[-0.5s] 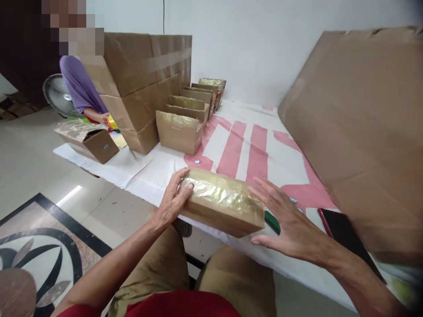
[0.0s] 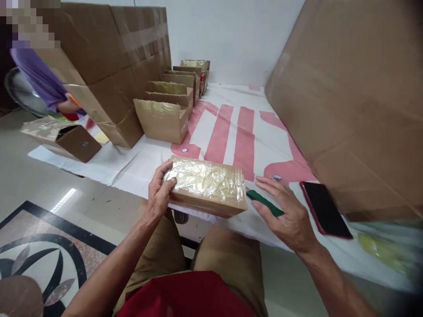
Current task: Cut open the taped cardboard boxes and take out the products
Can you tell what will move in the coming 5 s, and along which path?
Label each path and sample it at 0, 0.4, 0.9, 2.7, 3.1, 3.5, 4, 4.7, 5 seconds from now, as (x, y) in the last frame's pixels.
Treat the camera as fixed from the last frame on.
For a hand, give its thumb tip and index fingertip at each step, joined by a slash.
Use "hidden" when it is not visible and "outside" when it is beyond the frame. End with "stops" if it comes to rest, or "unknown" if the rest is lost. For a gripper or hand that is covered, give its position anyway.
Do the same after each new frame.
green utility knife: (264, 203) (259, 199) (289, 193) (211, 173) (240, 178) (269, 183) (265, 205) stops
left hand: (174, 178)/(172, 164) (169, 174)/(170, 163) (172, 175)/(179, 158) (170, 180)/(178, 161) (169, 180)/(177, 162) (171, 173)/(169, 159) (171, 195)/(166, 194) stops
right hand: (253, 201)/(251, 184) (260, 203)/(257, 196) (289, 191)/(285, 189) (213, 172)/(231, 177) unknown

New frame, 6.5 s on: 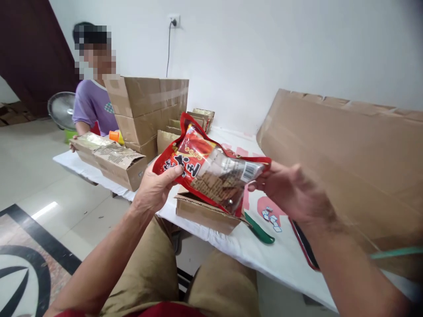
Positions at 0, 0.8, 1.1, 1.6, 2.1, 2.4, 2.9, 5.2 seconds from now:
cardboard box with shiny yellowish tape: (208, 210) (208, 210) (208, 210) (208, 210) (208, 210) (208, 210) (215, 192) (169, 208)
red snack bag: (210, 169) (234, 145) (213, 145) (174, 142) (169, 160) stops
left hand: (188, 167)/(181, 152) (191, 151)/(183, 145) (181, 146)/(174, 144) (172, 159)/(165, 158) (173, 166)/(166, 162) (174, 171)/(168, 165) (186, 173)/(194, 175) (154, 185)/(152, 185)
right hand: (278, 167)/(241, 165) (242, 164)/(253, 148) (225, 164)/(229, 151) (180, 149)/(182, 142) (172, 159)/(180, 163) (186, 161)/(190, 160) (206, 165)/(206, 168) (283, 229)/(275, 231)

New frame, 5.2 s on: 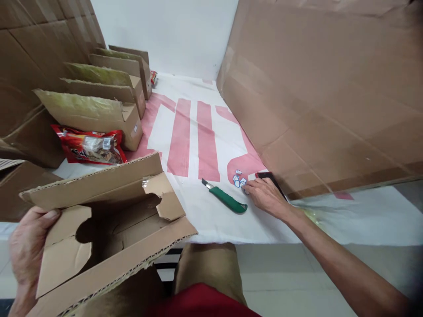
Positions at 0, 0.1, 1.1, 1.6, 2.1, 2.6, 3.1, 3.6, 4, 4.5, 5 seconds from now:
cardboard box with shiny yellowish tape: (109, 231) (109, 233) (124, 219) (134, 155) (87, 161) (81, 156) (77, 149) (90, 135) (97, 125) (98, 117) (95, 115)
left hand: (61, 212)/(58, 212) (61, 211)/(57, 212) (60, 209)/(60, 207) (74, 221)/(62, 207) (117, 194)/(96, 176) (117, 184)/(97, 168) (115, 164)/(86, 161) (117, 154)/(88, 150) (119, 142)/(92, 137) (117, 135)/(92, 129) (116, 133)/(95, 126)
right hand: (251, 187)/(243, 190) (253, 186)/(244, 188) (165, 214)/(157, 172) (154, 154)/(158, 139) unknown

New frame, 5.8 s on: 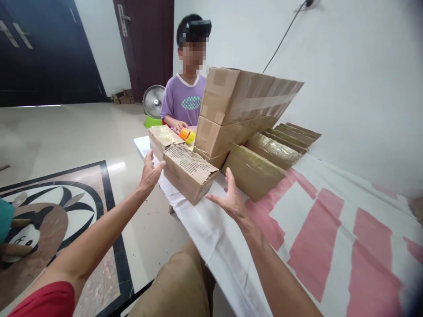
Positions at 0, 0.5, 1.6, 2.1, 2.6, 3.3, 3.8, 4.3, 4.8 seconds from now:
cardboard box with torn corrugated top: (190, 173) (225, 222) outside outside outside outside stops
left hand: (165, 162)/(157, 149) (191, 193)/(188, 186) (286, 304)/(288, 279) (266, 298)/(282, 279) (261, 292)/(282, 276) stops
right hand: (207, 195)/(226, 169) (250, 254)/(273, 211) outside outside outside outside unknown

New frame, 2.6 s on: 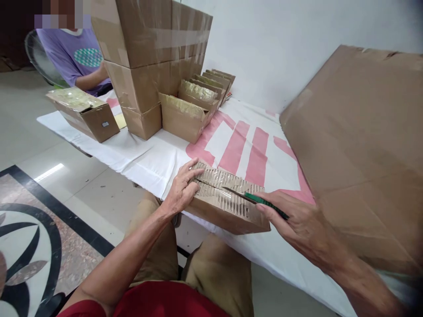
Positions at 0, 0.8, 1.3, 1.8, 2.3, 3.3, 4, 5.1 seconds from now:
green utility knife: (258, 201) (246, 195) (308, 214) (255, 197) (265, 211) (287, 246) stops
left hand: (194, 187)/(204, 172) (193, 186)/(204, 172) (193, 185)/(203, 172) (192, 186)/(203, 172) (192, 186)/(203, 173) (201, 198)/(209, 186) (200, 198)/(203, 172) (180, 210)/(193, 212)
right hand: (260, 201)/(249, 196) (256, 200)/(257, 205) (304, 210)/(291, 208) (255, 197)/(246, 194) unknown

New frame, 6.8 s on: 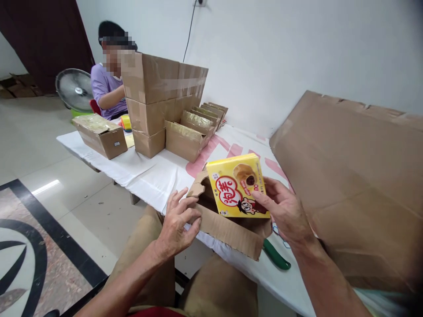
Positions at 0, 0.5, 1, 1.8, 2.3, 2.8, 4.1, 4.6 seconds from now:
cardboard box with torn corrugated top: (228, 222) (229, 210) (229, 210) (229, 210) (229, 210) (229, 210) (225, 209) (228, 213)
yellow snack box: (238, 187) (247, 192) (256, 167) (190, 124) (178, 152) (178, 149) (186, 151) (186, 151)
left hand: (196, 217)/(200, 219) (215, 202)/(208, 161) (219, 171)/(207, 144) (169, 136)/(164, 125) (167, 155)/(166, 151) (174, 156)/(171, 150) (199, 197)/(194, 180) (201, 200)/(197, 183)
right hand: (251, 190)/(251, 178) (257, 197)/(254, 167) (283, 174)/(281, 151) (208, 137)/(216, 120) (184, 152)/(189, 151) (187, 148)/(192, 148) (269, 229)/(266, 189) (247, 234)/(256, 205)

